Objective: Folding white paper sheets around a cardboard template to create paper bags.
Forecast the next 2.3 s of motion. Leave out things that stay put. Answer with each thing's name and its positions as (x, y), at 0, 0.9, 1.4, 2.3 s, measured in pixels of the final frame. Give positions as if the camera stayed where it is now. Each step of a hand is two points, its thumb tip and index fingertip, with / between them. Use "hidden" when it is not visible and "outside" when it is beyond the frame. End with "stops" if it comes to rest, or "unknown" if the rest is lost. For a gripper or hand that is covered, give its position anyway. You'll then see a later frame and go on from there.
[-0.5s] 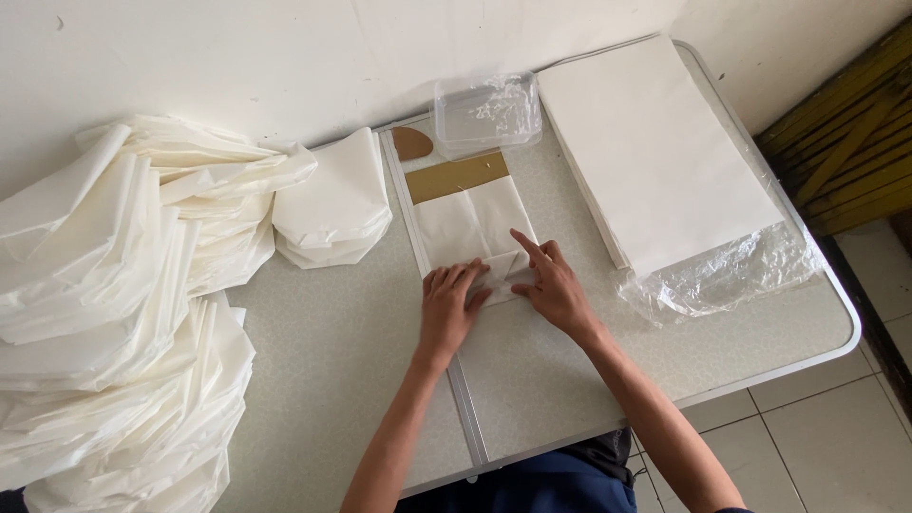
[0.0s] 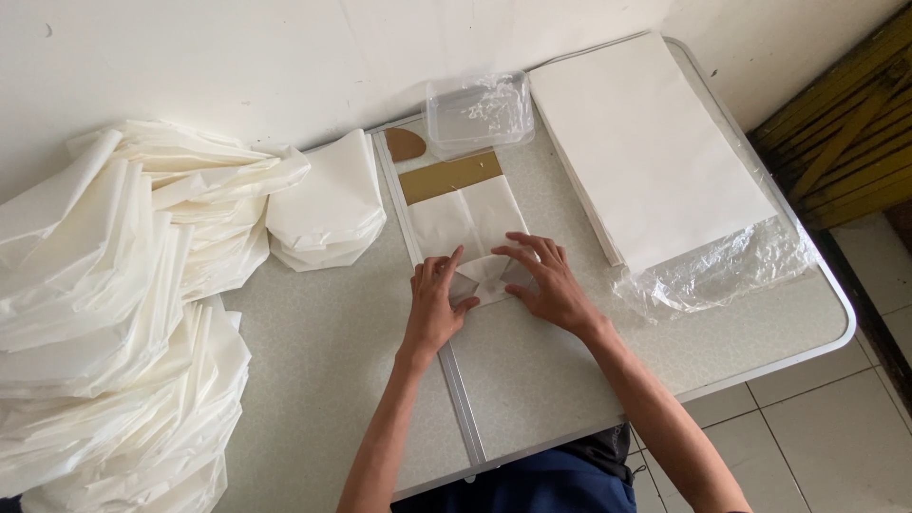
left hand: (478, 299)/(461, 251) (482, 279)/(480, 273) (483, 289)/(487, 285) (474, 309)/(476, 306)
right hand: (509, 286)/(494, 249) (494, 288)/(496, 260) (500, 284)/(506, 269) (525, 289)/(518, 297)

